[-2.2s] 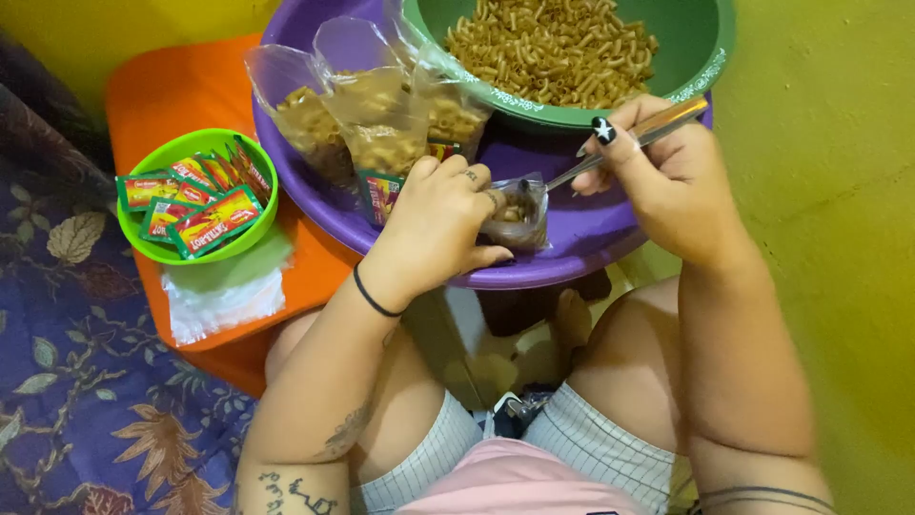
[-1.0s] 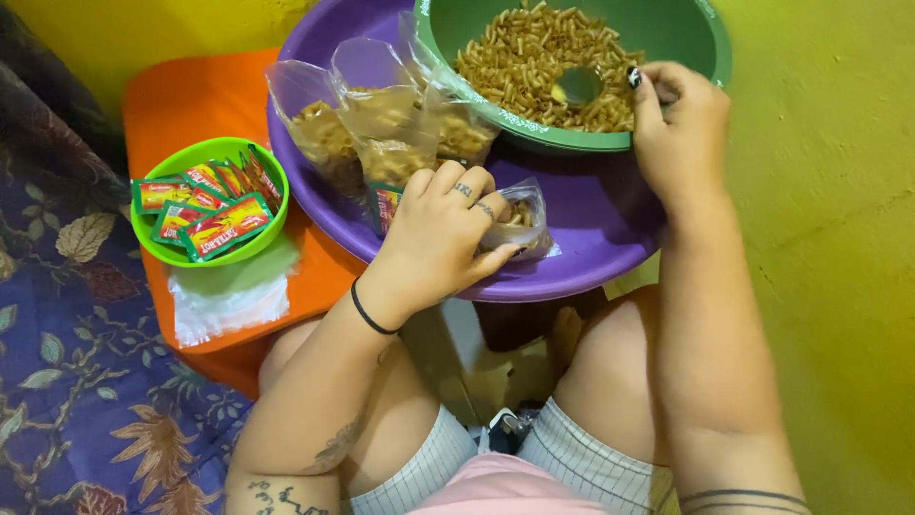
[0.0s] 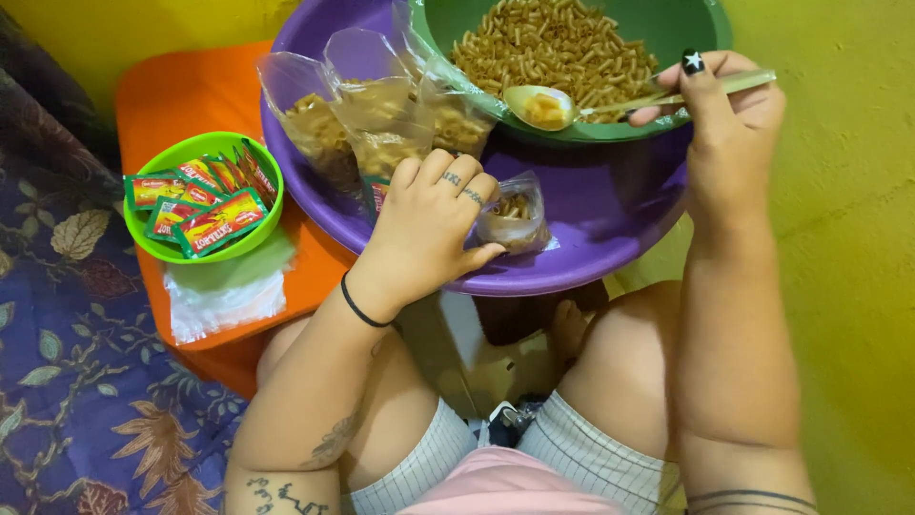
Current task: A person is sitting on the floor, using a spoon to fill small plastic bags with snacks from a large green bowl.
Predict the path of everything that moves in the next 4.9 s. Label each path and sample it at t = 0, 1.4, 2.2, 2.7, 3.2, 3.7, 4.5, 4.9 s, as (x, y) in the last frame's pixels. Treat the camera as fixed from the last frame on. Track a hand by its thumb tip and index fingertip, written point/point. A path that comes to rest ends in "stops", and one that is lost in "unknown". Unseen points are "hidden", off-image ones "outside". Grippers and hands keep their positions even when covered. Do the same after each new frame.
metal spoon: (636, 103) (578, 183) (605, 182) (609, 173) (604, 180) (662, 157) (633, 185) (633, 180)
left hand: (492, 243)/(488, 192) (488, 228)/(483, 230) (482, 211)/(476, 203) (480, 228)/(481, 200) (487, 228)/(478, 196) (490, 205)/(488, 200) (493, 185)/(498, 176) (502, 219)/(508, 201)
right hand: (689, 70)/(679, 74) (588, 180)/(588, 180) (628, 174)/(627, 176) (631, 162)/(635, 163) (621, 173)/(626, 172) (647, 151)/(628, 165) (550, 204)/(555, 203) (560, 201)/(554, 208)

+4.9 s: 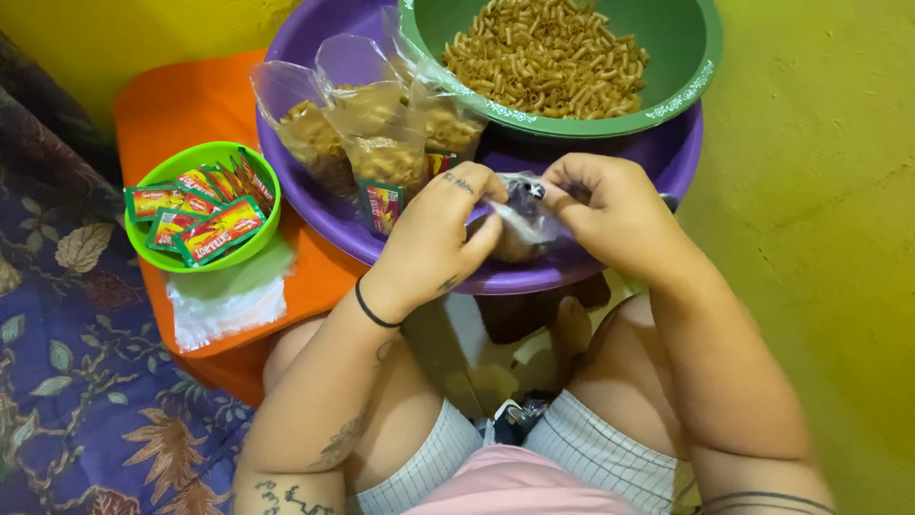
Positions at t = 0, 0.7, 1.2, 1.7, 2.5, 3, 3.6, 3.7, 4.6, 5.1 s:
metal spoon: (623, 176) (621, 167) (586, 185) (587, 175) (652, 142) (683, 85) (615, 94) (622, 94) (653, 70) (627, 91)
small clear plastic snack bag: (522, 217) (537, 185) (515, 199) (525, 206) (515, 226) stops
left hand: (495, 219)/(500, 201) (488, 175)/(495, 179) (505, 214)/(478, 189) (486, 215)/(504, 223) (481, 224)/(508, 204) (489, 224)/(500, 212) (483, 224)/(497, 204) stops
right hand: (553, 199)/(547, 207) (566, 163)/(569, 175) (529, 217)/(537, 195) (545, 199)/(543, 163) (661, 98)/(632, 117) (788, 45)/(741, 47) (649, 62)/(630, 64) (669, 53)/(648, 56) (690, 41)/(678, 41) (676, 44)/(647, 68)

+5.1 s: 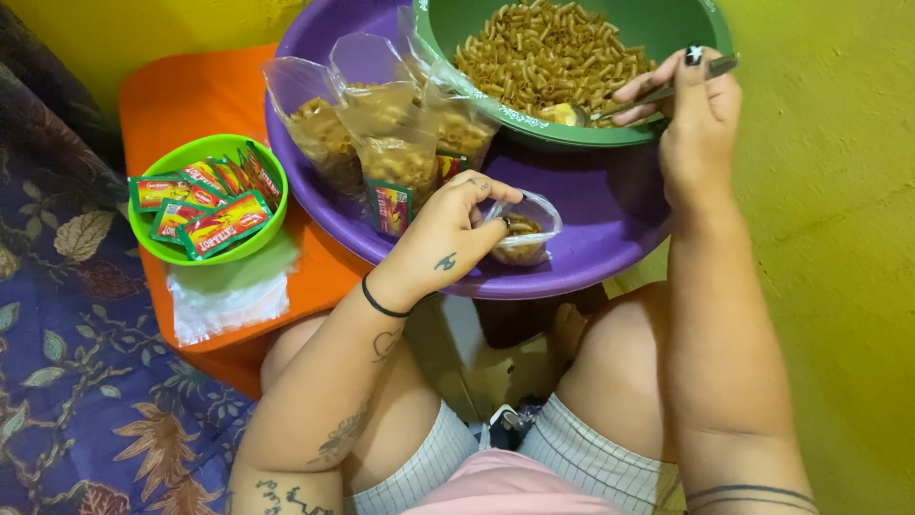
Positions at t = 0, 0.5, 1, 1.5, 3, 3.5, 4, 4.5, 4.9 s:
metal spoon: (640, 99) (674, 91) (642, 150) (638, 186) (586, 207) (602, 202) (592, 210) (584, 200) (600, 194)
left hand: (494, 227)/(515, 205) (493, 227)/(514, 204) (493, 225)/(514, 203) (488, 223)/(512, 198) (479, 225)/(499, 218) (484, 232)/(514, 212) (483, 235)/(502, 216) (485, 231)/(505, 206) (482, 231)/(511, 207)
right hand: (690, 55)/(660, 76) (744, 49)/(711, 65) (700, 91)/(672, 120) (656, 154)/(637, 160) (608, 205)/(624, 179) (625, 202)/(655, 184) (612, 211)/(643, 195) (590, 202)/(620, 192) (620, 183)/(657, 179)

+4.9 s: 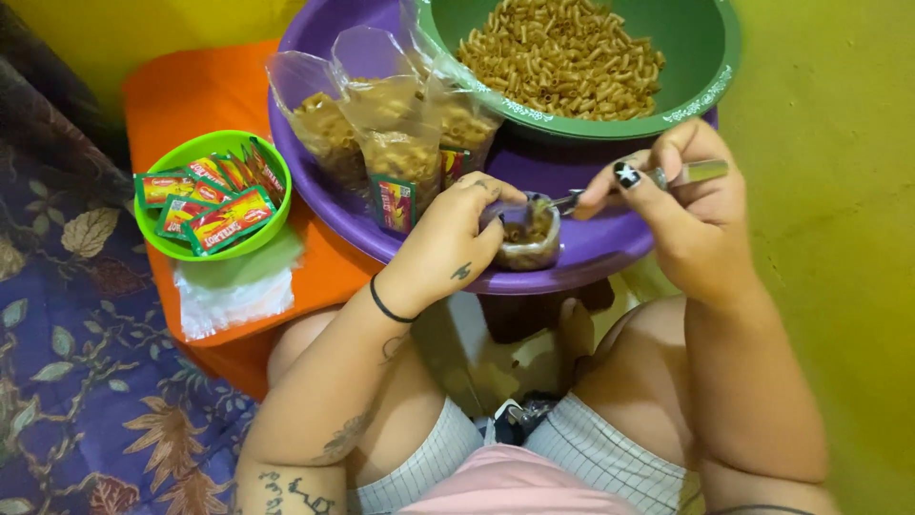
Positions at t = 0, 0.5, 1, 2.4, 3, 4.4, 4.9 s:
metal spoon: (608, 190) (614, 193) (605, 203) (584, 196) (604, 197) (602, 191) (608, 200)
right hand: (628, 179)/(666, 174) (638, 185)/(675, 177) (626, 206)/(657, 191) (590, 194)/(624, 189) (606, 187)/(650, 198) (620, 186)/(655, 181) (628, 197)/(667, 187)

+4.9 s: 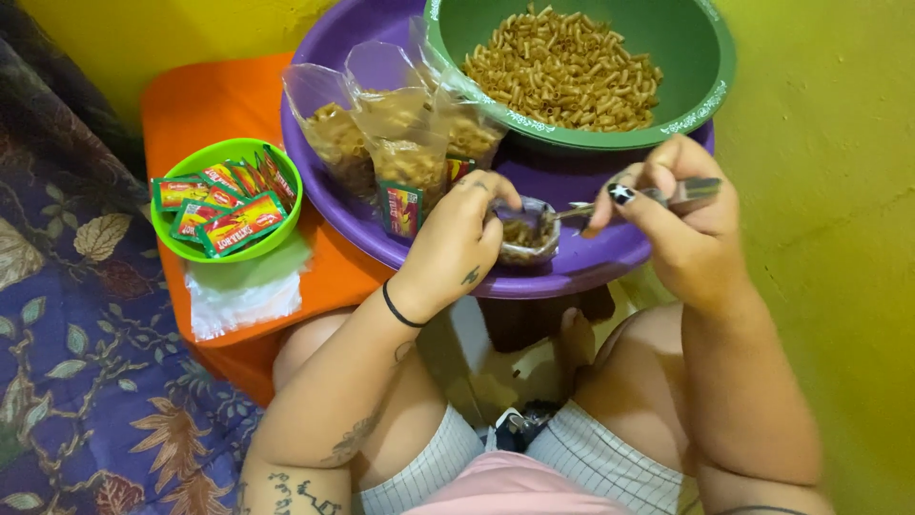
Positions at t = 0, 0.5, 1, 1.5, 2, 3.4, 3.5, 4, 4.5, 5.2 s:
metal spoon: (608, 206) (587, 204) (588, 203) (605, 209) (599, 199) (585, 202) (578, 207) (590, 201) (593, 197) (596, 196)
right hand: (627, 204)/(665, 194) (600, 200)/(634, 193) (601, 201)/(630, 196) (617, 212)/(651, 205) (601, 193)/(634, 189) (597, 192)/(626, 185) (579, 198)/(607, 196) (600, 194)/(627, 191) (608, 189)/(638, 179) (612, 188)/(640, 173)

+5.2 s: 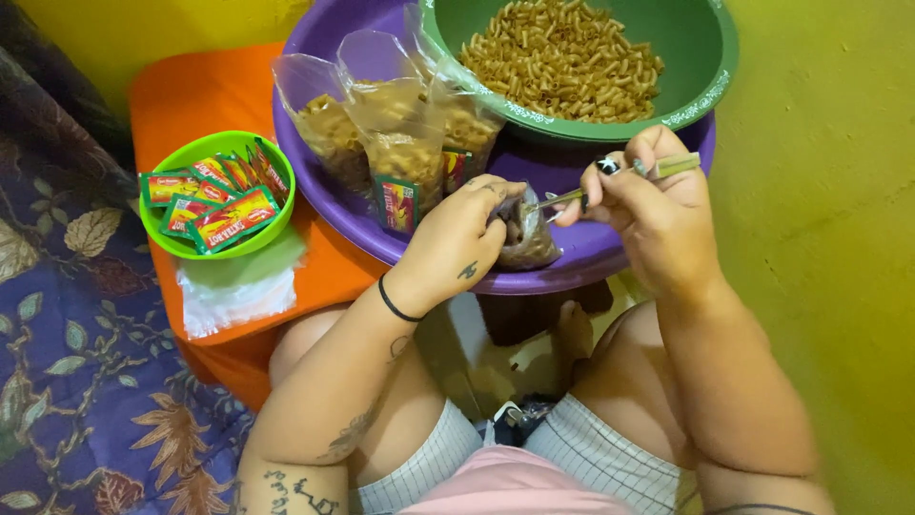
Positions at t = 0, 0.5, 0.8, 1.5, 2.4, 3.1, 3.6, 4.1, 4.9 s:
metal spoon: (598, 189) (655, 175) (615, 186) (611, 216) stops
small clear plastic snack bag: (528, 232) (525, 229) (529, 225) (531, 223) (527, 216) (529, 218) (492, 226) stops
red and green sauce sachet: (234, 220) (234, 220) (234, 220) (234, 220) (234, 220) (234, 220) (234, 220) (233, 228) (509, 212)
left hand: (489, 226)/(521, 196) (486, 226)/(522, 190) (514, 222)/(500, 170) (521, 252)/(524, 208) (482, 206)/(486, 167) (493, 208)/(488, 170) (329, 298)/(313, 275) (326, 324)/(317, 307) (489, 236)/(489, 201)
right hand: (614, 181)/(642, 166) (682, 163)/(720, 155) (617, 194)/(609, 170) (544, 212)/(550, 185) (575, 206)/(570, 166) (575, 216)/(570, 187) (455, 249)/(434, 224) (270, 227)/(246, 189) (541, 226)/(532, 208)

